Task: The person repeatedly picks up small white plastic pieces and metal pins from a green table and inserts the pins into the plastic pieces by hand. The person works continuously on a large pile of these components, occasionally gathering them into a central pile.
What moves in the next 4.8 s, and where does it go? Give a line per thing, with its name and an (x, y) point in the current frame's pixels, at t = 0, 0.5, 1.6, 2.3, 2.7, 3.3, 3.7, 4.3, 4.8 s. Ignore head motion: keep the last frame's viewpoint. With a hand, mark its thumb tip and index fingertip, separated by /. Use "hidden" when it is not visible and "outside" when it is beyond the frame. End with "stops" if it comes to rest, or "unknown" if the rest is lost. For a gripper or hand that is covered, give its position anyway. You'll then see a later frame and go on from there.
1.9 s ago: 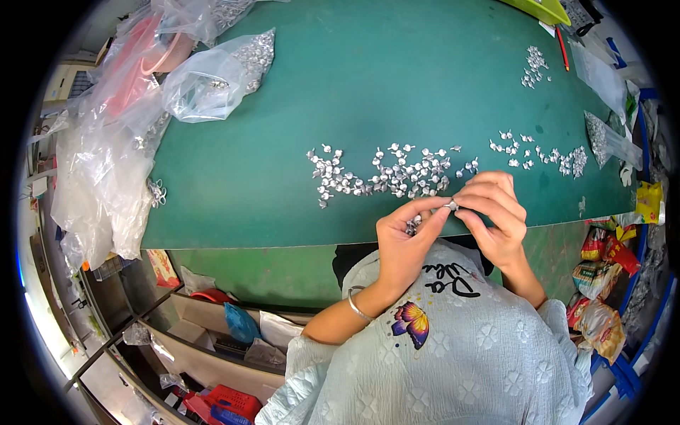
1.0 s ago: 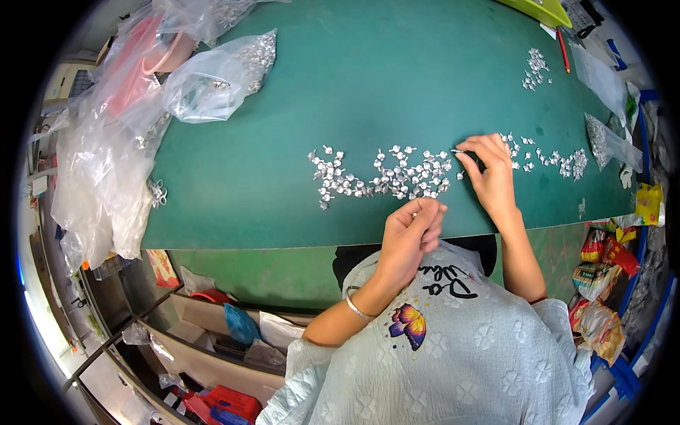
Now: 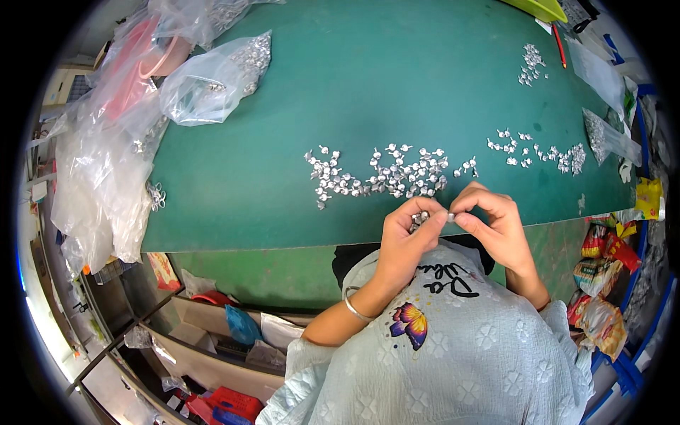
handful of small silver pieces: (418, 220) (424, 238) (421, 226) (422, 221) (419, 229) (406, 220) (420, 231) stops
small silver pinned piece: (472, 161) (471, 162) (455, 224) hidden hidden hidden hidden hidden hidden
small silver pinned piece: (465, 165) (465, 165) (465, 165) (458, 197) (455, 215) (485, 145) stops
small silver pinned piece: (475, 173) (475, 173) (475, 173) (475, 173) (475, 173) (475, 173) (479, 170) (463, 213) (463, 214)
left hand: (441, 217)/(442, 216) (435, 207)/(446, 211) (448, 223)/(447, 226) (452, 218)/(449, 200) (449, 223)/(452, 208) (418, 201)/(433, 191) (426, 201)/(440, 193) (450, 214)/(452, 207) (451, 221)/(452, 212)
right hand: (456, 219)/(458, 212) (473, 169)/(477, 165) (463, 211)/(464, 206) (463, 196)/(468, 193) (459, 220)/(467, 211) (489, 147)/(498, 143) (479, 179)/(483, 170) (465, 218)/(468, 206) (467, 220)/(470, 208)

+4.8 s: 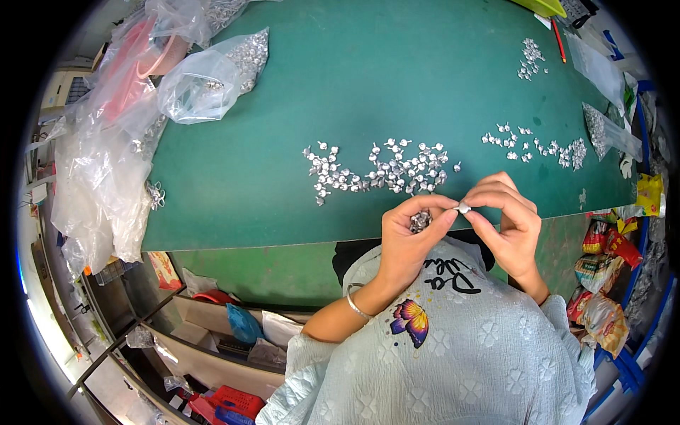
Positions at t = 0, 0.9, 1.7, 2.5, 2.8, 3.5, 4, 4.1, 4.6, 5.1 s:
handful of small silver pieces: (420, 221) (420, 223) hidden (385, 214) (395, 214) (407, 215) (420, 222) (420, 222) (424, 229) (425, 228)
small silver pinned piece: hidden hidden hidden (458, 170) (458, 168) (458, 184) (458, 201) (460, 205) (467, 216) (469, 214)
left hand: (451, 216)/(453, 207) (455, 217)/(454, 199) outside (405, 197)/(414, 191) (417, 199)/(425, 194) (438, 208)/(434, 190) (452, 211)/(453, 194) (454, 213)/(456, 195) (460, 224)/(463, 202) (462, 221)/(464, 202)
right hand: (467, 214)/(470, 202) (468, 208)/(460, 201) (436, 181)/(439, 156) (461, 173)/(461, 163) (460, 167)/(463, 165) (459, 184)/(461, 181) (462, 203)/(467, 197) (463, 208)/(469, 198) (469, 219)/(476, 209) (469, 215)/(475, 207)

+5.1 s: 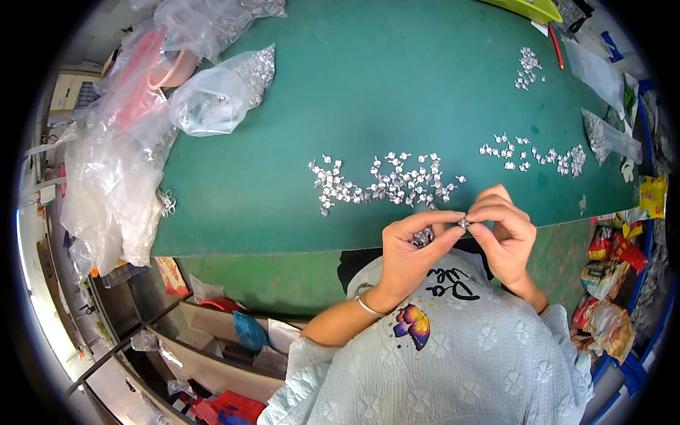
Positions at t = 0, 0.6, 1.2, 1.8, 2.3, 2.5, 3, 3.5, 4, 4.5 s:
handful of small silver pieces: (422, 237) (415, 190) (405, 146) (423, 219) (425, 236) (425, 243) (422, 232) (421, 229) (426, 232) (426, 236)
small silver pinned piece: (461, 180) (459, 180) (455, 185) (456, 202) (455, 220) (457, 229) (450, 233) hidden hidden hidden
small silver pinned piece: hidden hidden hidden hidden (458, 187) (458, 187) (458, 187) (460, 201) (457, 223) (456, 228)
left hand: (458, 230)/(459, 212) (434, 117)/(436, 120) (437, 131)/(445, 132) (451, 212)/(449, 195) (452, 227)/(454, 211) (453, 235)/(456, 218) (439, 224)/(445, 235) (438, 222)/(449, 215) (452, 229)/(453, 216) (451, 234)/(452, 222)
right hand: (464, 224)/(469, 216) (459, 189)/(461, 174) (464, 187)/(465, 184) (464, 199)/(462, 195) (461, 225)/(461, 214) (463, 231)/(462, 223) (465, 223)/(467, 216) (465, 208)/(466, 202) (461, 229)/(465, 219) unknown

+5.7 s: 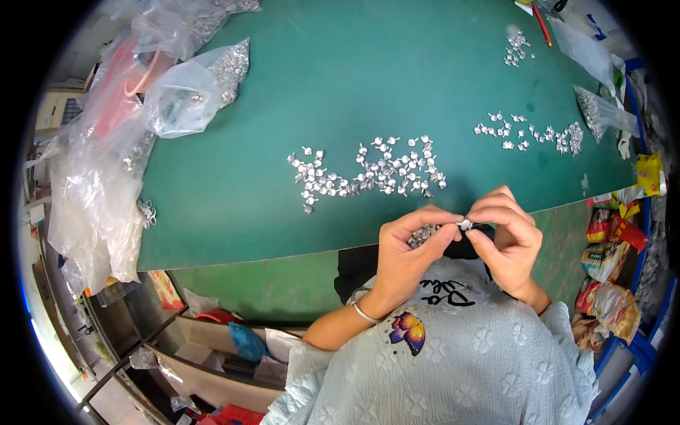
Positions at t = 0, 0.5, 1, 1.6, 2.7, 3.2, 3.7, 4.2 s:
handful of small silver pieces: (422, 235) (407, 220) (403, 222) (398, 223) (382, 235) (345, 252) (299, 251) hidden
pile of small silver pieces: (369, 174) (369, 174) (369, 174) (369, 174) (363, 176) (335, 174) (344, 179) (344, 179)
small silver pinned piece: (464, 224) (463, 201) hidden hidden hidden hidden hidden hidden
left hand: (451, 230)/(459, 220) (432, 206)/(443, 195) (366, 156)/(387, 155) (400, 190)/(415, 184) (401, 216)/(417, 217) (359, 233)/(377, 238) (308, 230)/(317, 226) (325, 213)/(327, 204)
right hand: (465, 233)/(471, 216) (466, 208)/(469, 191) outside (438, 159)/(428, 142) (417, 203)/(413, 149) (353, 173)/(345, 153) (381, 204)/(373, 195) (367, 179)/(365, 172)

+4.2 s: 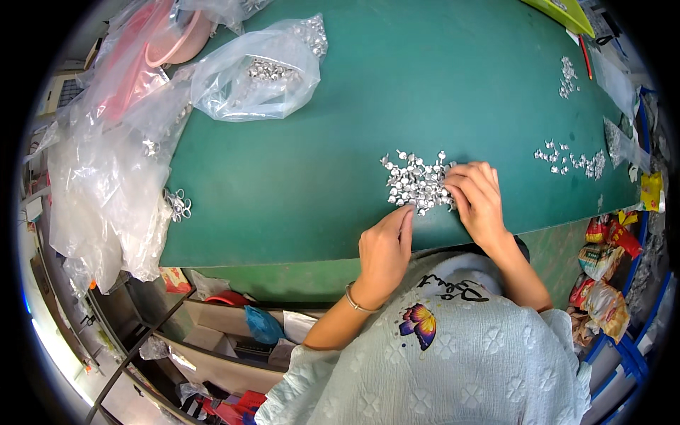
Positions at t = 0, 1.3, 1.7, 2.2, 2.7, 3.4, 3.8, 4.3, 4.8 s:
handful of small silver pieces: hidden (441, 241) (448, 248) (454, 248) (432, 235) (447, 244) (451, 238) (456, 245) (459, 252)
small silver pinned piece: (445, 181) (478, 222) (488, 231) (496, 231) (553, 93) stops
small silver pinned piece: hidden (464, 177) (464, 177) (464, 177) (464, 177) (469, 175) (488, 216) (496, 225) (501, 230)
left hand: (410, 216)/(409, 207) (469, 230)/(472, 217) (476, 238)/(480, 224) (483, 236)/(487, 222) (456, 225)/(455, 213) (467, 232)/(472, 227) (479, 225)/(478, 210) (486, 231)/(486, 219) (489, 235)/(494, 222)
right hand: (450, 187)/(451, 182) (484, 228)/(487, 210) (492, 236)/(499, 221) (499, 233)/(507, 220) (558, 94)/(561, 86) (474, 180)/(472, 171) (490, 219)/(489, 206) (497, 230)/(498, 218) (501, 233)/(503, 224)

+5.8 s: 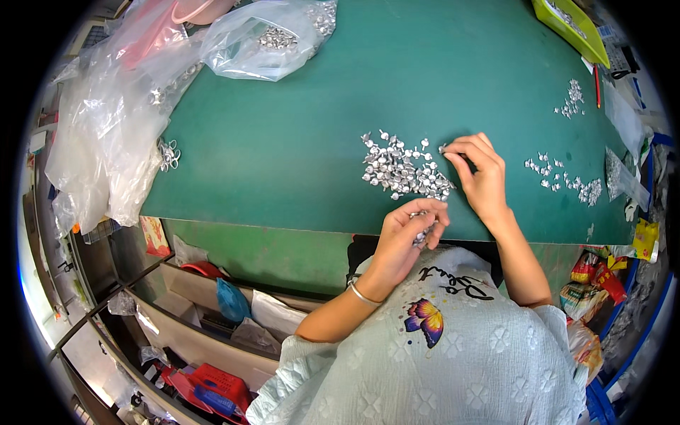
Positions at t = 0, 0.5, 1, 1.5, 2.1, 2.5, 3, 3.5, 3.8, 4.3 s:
handful of small silver pieces: (420, 229) (416, 229) (421, 215) (423, 227) (421, 227) (405, 205) (430, 224) (441, 234) (442, 236) (443, 244)
small silver pinned piece: (443, 149) (446, 156) (455, 205) (462, 219) hidden hidden hidden hidden hidden hidden
small silver pinned piece: (425, 142) (425, 142) (425, 142) (425, 142) (426, 141) (447, 175) (476, 212) (490, 226) (493, 232) (497, 243)
left hand: (431, 208)/(442, 211) (423, 195)/(441, 196) (449, 212)/(450, 201) (457, 228)/(457, 214) (430, 206)/(439, 208) (434, 199)/(433, 182) (465, 219)/(468, 205) (478, 232)/(482, 219) (478, 236)/(485, 225) (484, 243)/(491, 232)
right hand: (449, 156)/(452, 151) (451, 161)/(449, 153) (463, 208)/(462, 200) (473, 222)/(477, 213) (435, 149)/(433, 139) (453, 177)/(457, 170) (475, 219)/(487, 207) (484, 233)/(500, 222) (483, 239)/(501, 227) (489, 247)/(505, 235)

